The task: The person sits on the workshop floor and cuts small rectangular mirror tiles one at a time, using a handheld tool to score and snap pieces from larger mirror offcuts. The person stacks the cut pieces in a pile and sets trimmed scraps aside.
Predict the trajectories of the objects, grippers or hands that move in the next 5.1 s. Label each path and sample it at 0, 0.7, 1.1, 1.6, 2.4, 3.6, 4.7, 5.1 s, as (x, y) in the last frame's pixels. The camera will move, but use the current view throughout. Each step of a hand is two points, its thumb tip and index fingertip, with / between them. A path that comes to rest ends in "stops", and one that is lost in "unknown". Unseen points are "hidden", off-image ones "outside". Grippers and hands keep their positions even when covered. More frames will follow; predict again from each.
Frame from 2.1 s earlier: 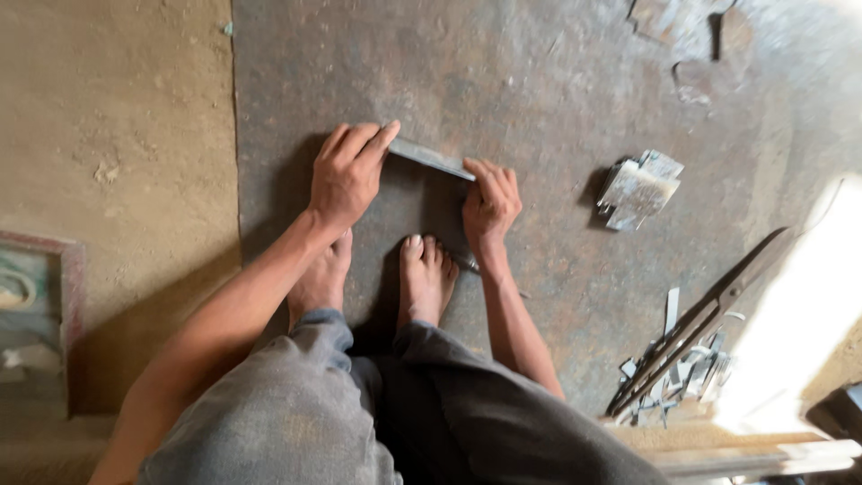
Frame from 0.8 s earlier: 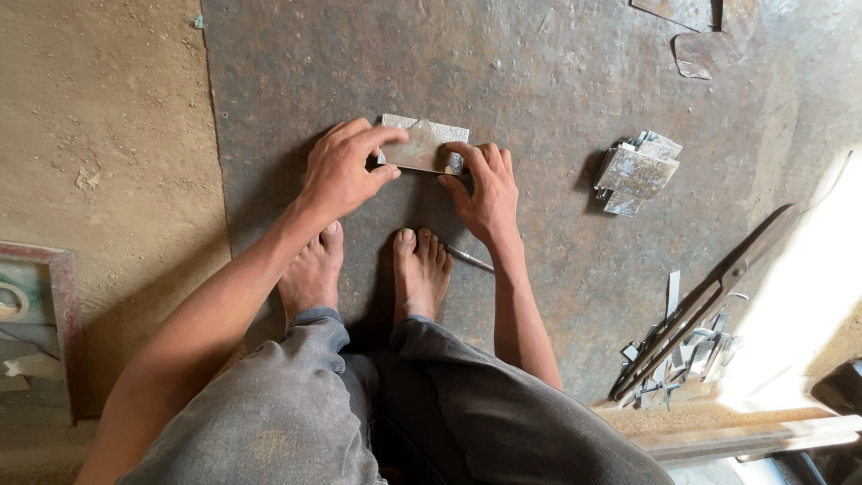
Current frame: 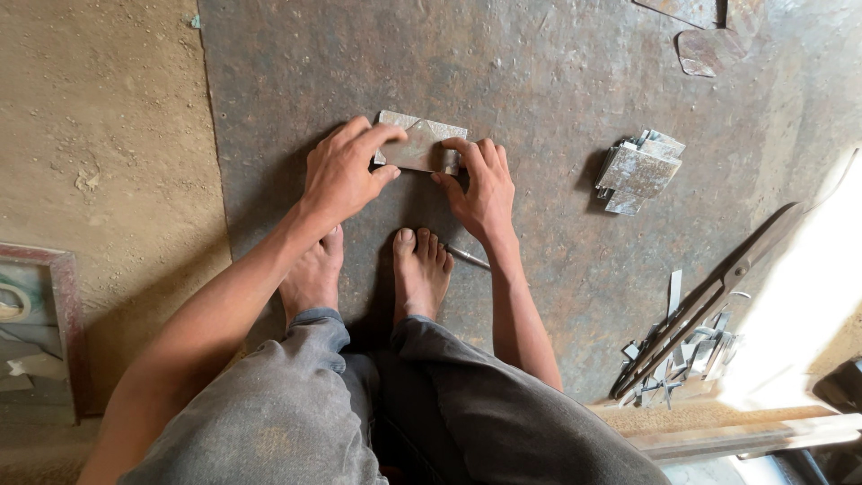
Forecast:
rectangular shiny sheet: (422, 143) (419, 145) (417, 215) stops
broad pointed metal template: (420, 145) (419, 147) (419, 217) stops
thin metal scribing tool: (471, 259) (471, 259) (471, 259) (559, 265) (486, 232) (473, 292) (474, 215) (434, 305)
left hand: (397, 174)/(398, 135) (397, 180)/(399, 142) (391, 238)/(394, 216) (378, 239)/(385, 191) (419, 262)/(421, 231) (414, 264)/(424, 233) (428, 272)/(426, 259) (407, 216)/(407, 134)
right hand: (436, 177)/(446, 143) (441, 179)/(449, 148) (478, 252)/(480, 236) (538, 258)/(544, 259) (467, 219)/(464, 216) (457, 269)/(466, 271) (440, 221)/(439, 214) (411, 295)/(412, 290)

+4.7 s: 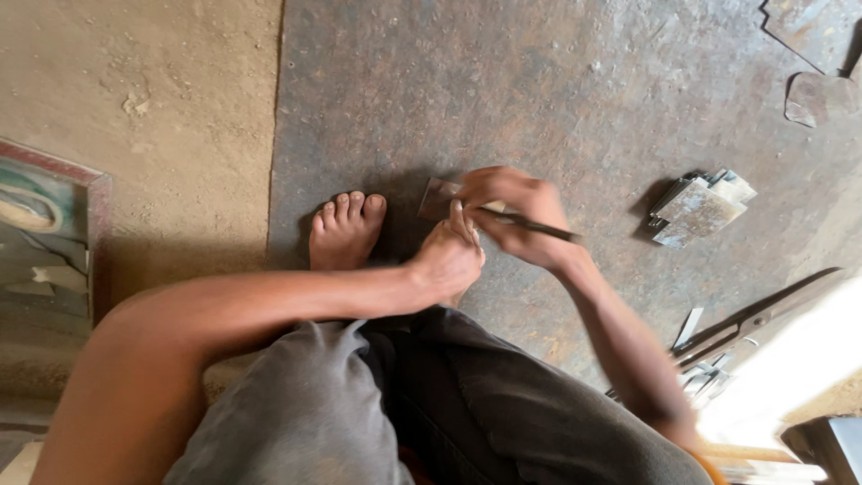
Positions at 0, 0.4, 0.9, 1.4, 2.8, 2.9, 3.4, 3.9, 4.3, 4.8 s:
rectangular shiny sheet: (455, 205) (455, 205) (455, 205) (455, 205) (455, 205) (455, 205) (455, 205) (455, 205) (455, 205) (621, 201)
thin metal scribing tool: (525, 224) (456, 299) (451, 279) (454, 275) (469, 185) (468, 194) (414, 202) (527, 198) (519, 266) (500, 286)
left hand: (451, 256)/(451, 243) (444, 198)/(467, 114) (443, 194)/(468, 109) (447, 194)/(471, 110) (448, 257)/(465, 214) (447, 260)/(457, 227) (457, 255)/(468, 222) (457, 248)/(474, 214) (439, 205)/(443, 182) (422, 198)/(424, 188)
right hand: (482, 215)/(483, 208) (433, 279)/(436, 275) (429, 248)/(428, 251) (430, 259)/(434, 256) (445, 209)/(446, 200) (443, 210)/(445, 204) (437, 218)/(430, 210) (512, 195)/(507, 199) (518, 243)/(520, 223) (612, 235)/(607, 229)

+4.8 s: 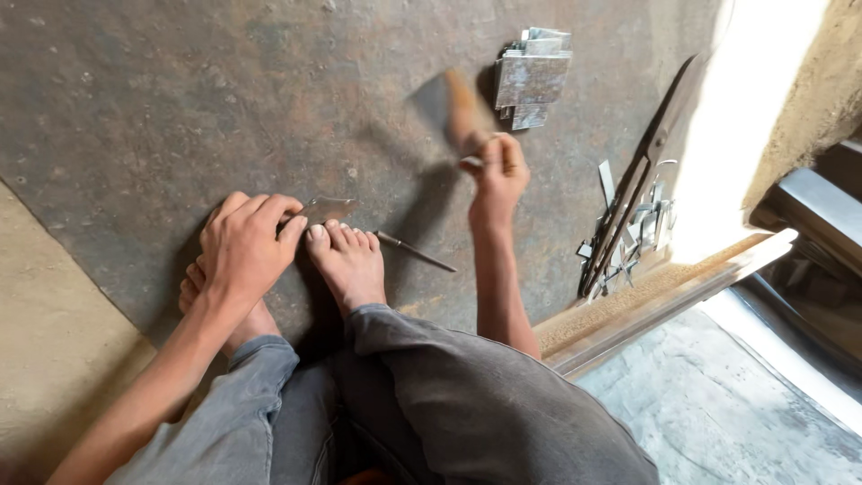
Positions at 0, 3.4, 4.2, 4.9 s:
rectangular shiny sheet: (465, 112) (541, 70) stops
spade-shaped metal template: hidden outside (314, 108) hidden
square shiny sheet: hidden hidden outside (322, 150)
right hand: (494, 142)/(487, 139) (376, 25)/outside (340, 115)/(339, 103) (344, 151)/(330, 139)

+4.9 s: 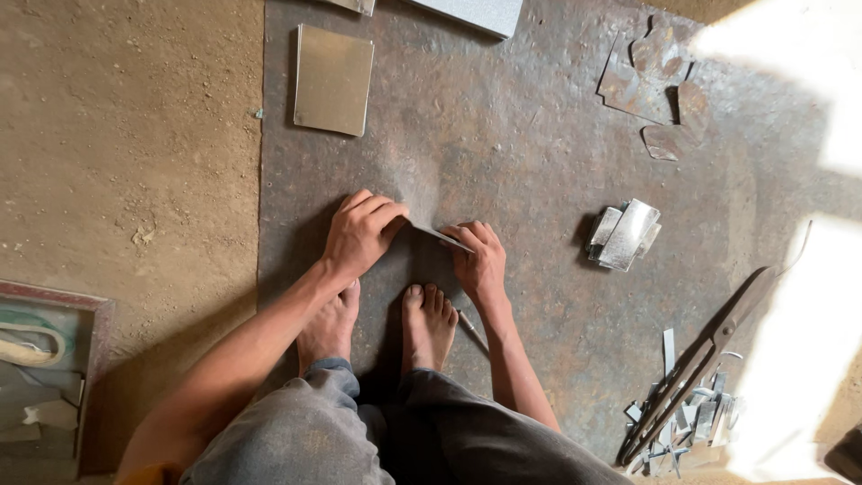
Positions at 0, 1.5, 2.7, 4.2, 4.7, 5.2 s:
spade-shaped metal template: hidden (454, 218) hidden (432, 203) stops
square shiny sheet: (436, 234) (472, 203) (434, 216) (437, 201) stops
left hand: (403, 220)/(403, 209) (392, 201)/(394, 195) (406, 204)/(409, 171) (408, 243)/(423, 201) (402, 236)/(397, 193) (426, 214)/(422, 200)
right hand: (450, 242)/(445, 230) (481, 226)/(483, 222) (446, 240)/(451, 234) (451, 238)/(456, 212) (465, 229)/(467, 219) (446, 224)/(449, 220)

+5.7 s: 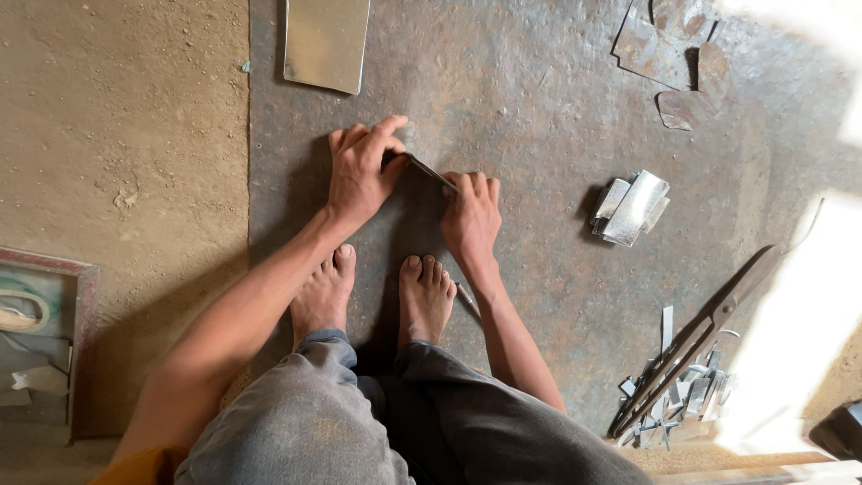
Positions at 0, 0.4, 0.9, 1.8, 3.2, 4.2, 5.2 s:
thin metal scribing tool: (471, 304) (471, 304) (471, 304) (525, 271) (468, 283) (421, 226) (417, 236)
spade-shaped metal template: (429, 161) (428, 155) (434, 160) (428, 229) stops
square shiny sheet: (428, 170) (426, 151) (434, 158) (431, 225) stops
left hand: (407, 158)/(406, 118) (408, 203)/(428, 156) (400, 200)/(430, 174) (398, 257)/(422, 228) (403, 253)/(410, 222) (342, 255)/(341, 259) (342, 265)/(351, 256)
right hand: (451, 190)/(450, 177) (457, 185)/(467, 158) (447, 208)/(444, 181) (511, 253)/(520, 258) (455, 282)/(463, 282) (414, 259)/(410, 252) (417, 257)/(406, 253)

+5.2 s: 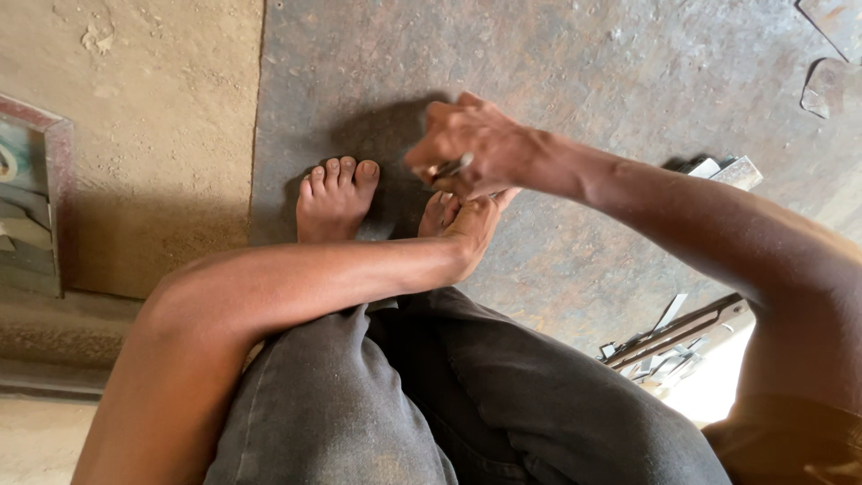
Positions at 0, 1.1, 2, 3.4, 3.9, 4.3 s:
thin metal scribing tool: (450, 168) (555, 161) (495, 245) (480, 222) stops
square shiny sheet: (468, 154) (468, 154) (468, 154) (511, 1) outside outside
square shiny sheet: hidden hidden hidden outside (512, 7) outside
square shiny sheet: hidden hidden hidden hidden outside (520, 17)
left hand: (357, 168)/(368, 163) (426, 190)/(497, 170) (399, 173)/(432, 156) outside outside unknown
right hand: (441, 183)/(431, 176) (534, 145)/(535, 145) (473, 209)/(477, 211) outside outside (549, 10)/outside

